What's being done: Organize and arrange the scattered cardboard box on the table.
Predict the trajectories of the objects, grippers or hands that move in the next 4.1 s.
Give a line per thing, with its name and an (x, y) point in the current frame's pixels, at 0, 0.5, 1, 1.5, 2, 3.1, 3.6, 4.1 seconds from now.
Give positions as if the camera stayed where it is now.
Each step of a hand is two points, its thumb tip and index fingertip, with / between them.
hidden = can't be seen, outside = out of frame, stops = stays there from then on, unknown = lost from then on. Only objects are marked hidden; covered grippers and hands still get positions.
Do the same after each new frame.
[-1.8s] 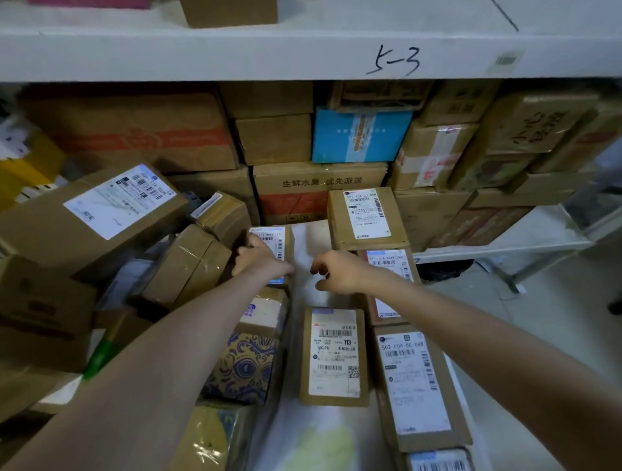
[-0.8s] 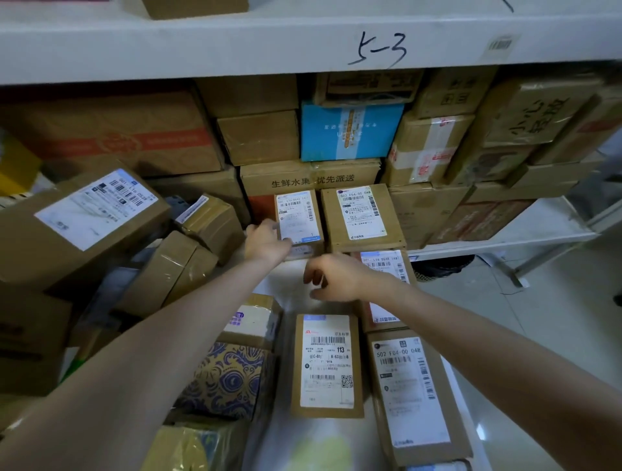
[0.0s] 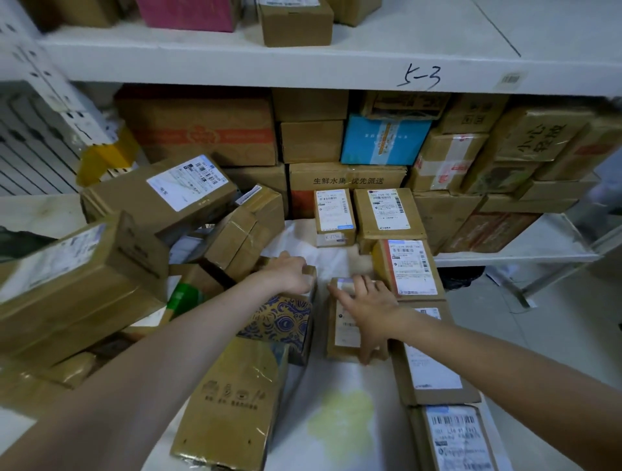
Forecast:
flat box with 113 label: (355, 320) (342, 263) (341, 260) (337, 257) stops
pet insurance box with blue print: (233, 403) (233, 403) (233, 403) (233, 403) (248, 379) (312, 338) (327, 309) (367, 359)
left hand: (307, 282)/(302, 263) (290, 278)/(290, 260) (285, 279)/(288, 259) (280, 285)/(284, 275) (287, 353)/(262, 286) (223, 374)/(249, 320) (272, 355)/(281, 332) (342, 415)/(301, 281)
right hand: (360, 361)/(330, 276) (346, 302)/(316, 228) (347, 295)/(313, 229) (343, 295)/(324, 253) (305, 274)/(295, 258) (376, 342)/(352, 333) (392, 392)/(425, 275) (457, 413)/(420, 278)

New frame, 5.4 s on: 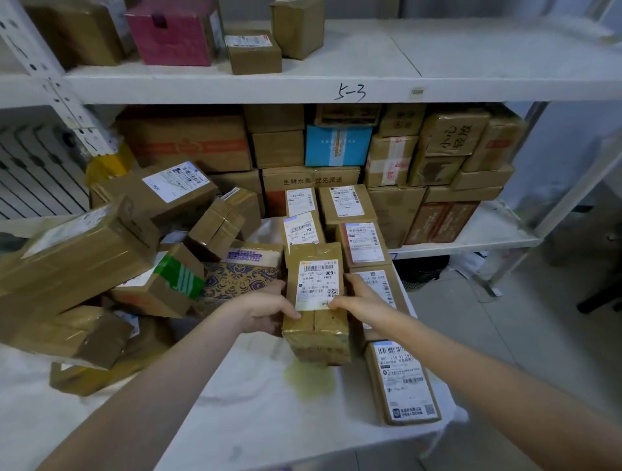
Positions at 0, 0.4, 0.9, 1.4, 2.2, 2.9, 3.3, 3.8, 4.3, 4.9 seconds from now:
flat box with 113 label: (302, 232) (302, 232) (305, 237) (311, 245) stops
pet insurance box with blue print: (317, 301) (329, 308) (327, 307) (327, 307) (327, 307) (337, 311) (339, 320) (346, 316) stops
blue patterned box: (233, 286) (233, 286) (233, 286) (233, 286) (233, 286) (233, 286) (246, 293) (237, 293) (246, 286) (224, 306)
left hand: (297, 321)/(303, 293) (306, 294)/(305, 300) (294, 226)/(290, 213) (306, 240)/(300, 223) (306, 244)/(304, 228) (320, 303)/(312, 258) (274, 290)/(277, 276) (203, 303)/(199, 287) (203, 296)/(216, 318) (230, 289)/(238, 300)
right hand: (329, 304)/(338, 277) (330, 290)/(345, 247) (324, 245)/(329, 236) (326, 244)/(329, 242) (323, 240)/(321, 231) (340, 274)/(344, 262) (307, 276)/(305, 247) (246, 313)/(254, 265) (231, 271)/(247, 218) (229, 332)/(241, 285)

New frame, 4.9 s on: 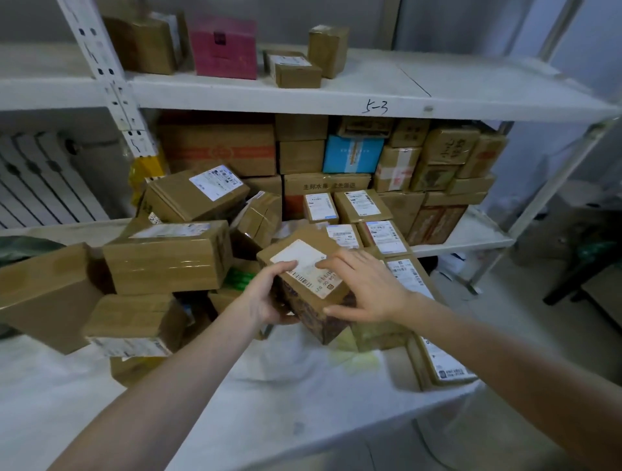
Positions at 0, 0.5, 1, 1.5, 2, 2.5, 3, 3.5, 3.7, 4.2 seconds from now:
blue patterned box: (309, 280) (313, 316) (311, 197) (301, 189) (318, 184) (333, 170) (339, 185) (345, 200) (345, 192) (327, 169)
taped brown box with QR label: (255, 223) (255, 223) (256, 226) (257, 228) (259, 230) (287, 199) (303, 258) (293, 336) (288, 340) (288, 340)
left hand: (303, 269)/(306, 280) (310, 305)/(313, 269) (282, 212)/(231, 200) (292, 182)/(288, 189) (280, 244)/(256, 191) (306, 210)/(283, 157) (320, 281)/(296, 229) (323, 325)/(299, 287) (324, 288)/(300, 264) (277, 211)/(262, 198)
right hand: (321, 299)/(318, 263) (337, 268)/(330, 242) (339, 208)/(340, 209) (326, 192)/(319, 194) (326, 186)/(329, 192) (340, 170)/(338, 181) (348, 180)/(347, 194) (357, 196)/(355, 208) (356, 188)/(354, 200) (338, 170)/(333, 179)

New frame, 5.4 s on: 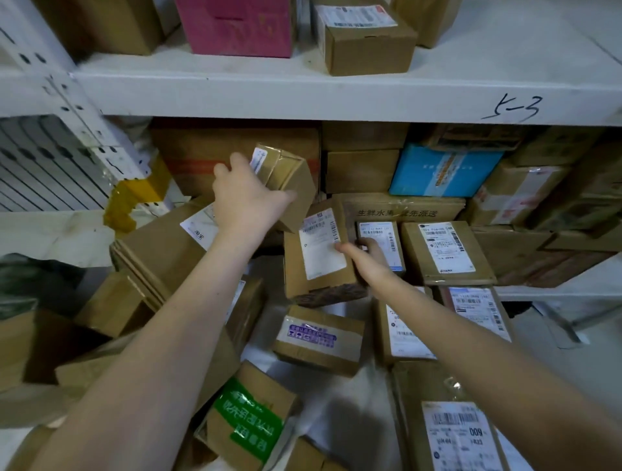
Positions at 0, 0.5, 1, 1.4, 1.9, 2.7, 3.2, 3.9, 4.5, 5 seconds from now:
blue patterned box: (321, 253) (332, 260) stops
taped brown box with QR label: (313, 456) (313, 456) (313, 456) (313, 456) (313, 456) (313, 456) (313, 456) (313, 456) (313, 456) outside
small taped brown box: (282, 186) (297, 202) (298, 220) (295, 234) (311, 230) (336, 289) (340, 332) (352, 335) stops
small box with purple-printed tape: (320, 339) (320, 339) (320, 339) (320, 341) (392, 270) (414, 247) (393, 253) (365, 264) (375, 378) (352, 407)
left hand: (297, 188)/(250, 164) (313, 209)/(270, 180) (315, 227)/(274, 197) (310, 240)/(264, 207) (325, 259)/(289, 226) (339, 289)/(323, 293) (373, 336)/(306, 310) (361, 270)/(322, 271) (355, 374)/(357, 369) outside/(295, 444)
right hand: (332, 243)/(353, 242) (318, 298)/(317, 266) (337, 287)/(336, 274) (330, 366)/(323, 310) (396, 303)/(403, 244) (408, 281)/(445, 216) (389, 281)/(429, 222) (358, 287)/(399, 235) (379, 345)/(375, 328) (342, 380)/(387, 340)

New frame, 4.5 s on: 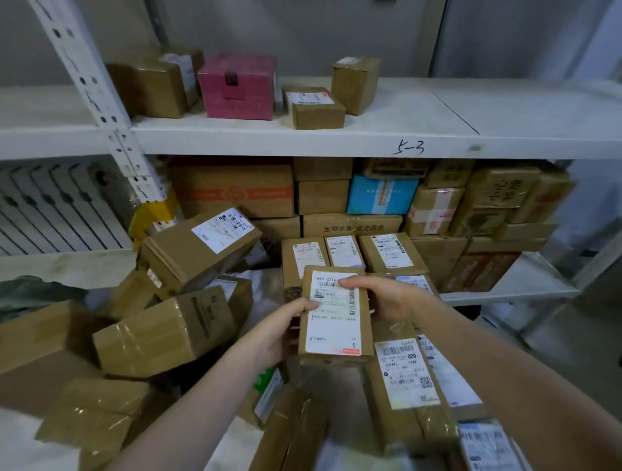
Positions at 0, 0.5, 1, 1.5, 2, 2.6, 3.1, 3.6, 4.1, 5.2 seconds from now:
taped brown box with QR label: (292, 432) (293, 443) (256, 443) (257, 439) (222, 348) (244, 382) (276, 341) (294, 429) outside (361, 461)
small box with purple-printed tape: (335, 315) (325, 344) (329, 384) (336, 378) stops
left hand: (321, 308)/(323, 313) outside/(282, 388) (268, 454)/(259, 399) (253, 460)/(255, 406) (159, 398)/(210, 373) (224, 393)/(240, 391) (244, 398)/(265, 379) outside/(286, 452) outside (207, 397)/(207, 382)
right hand: (336, 289)/(336, 291) (314, 324)/(346, 304) (302, 349)/(330, 336) (325, 411)/(317, 375) (267, 337)/(256, 356) (258, 374)/(252, 360) (308, 357)/(303, 357) (347, 465)/(323, 415) outside (265, 397)/(248, 352)

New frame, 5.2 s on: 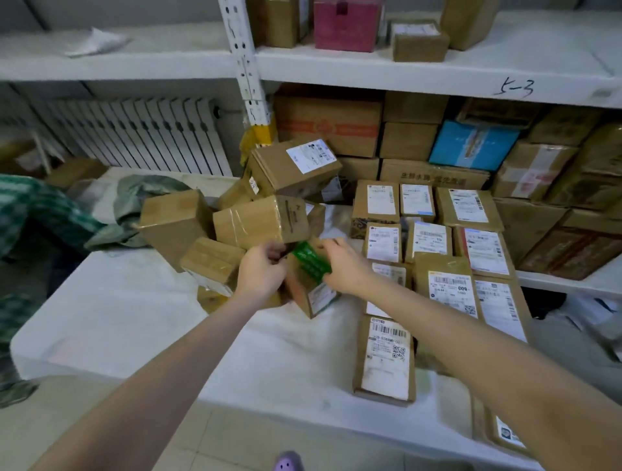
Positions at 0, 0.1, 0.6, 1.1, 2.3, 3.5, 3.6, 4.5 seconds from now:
large box with green-lettered tape: (294, 169) (294, 169) (290, 166) (298, 176) (375, 171) (367, 172) (368, 176) (365, 180)
NALY cardboard box: (260, 222) (260, 222) (260, 222) (260, 222) (257, 217) (249, 240) (249, 259) (295, 322)
left hand: (285, 259)/(286, 251) (269, 239)/(269, 222) (256, 174)/(244, 151) (292, 186)/(282, 135) (287, 218)/(290, 147) (236, 190)/(261, 174) (243, 209)/(276, 190) (314, 249)/(322, 244)
right hand: (324, 276)/(317, 243) (313, 256)/(313, 227) (312, 197)/(325, 189) (311, 177)/(309, 176) (346, 126)/(400, 156) (324, 162)/(385, 147) (323, 166)/(388, 142) (333, 173)/(395, 147)

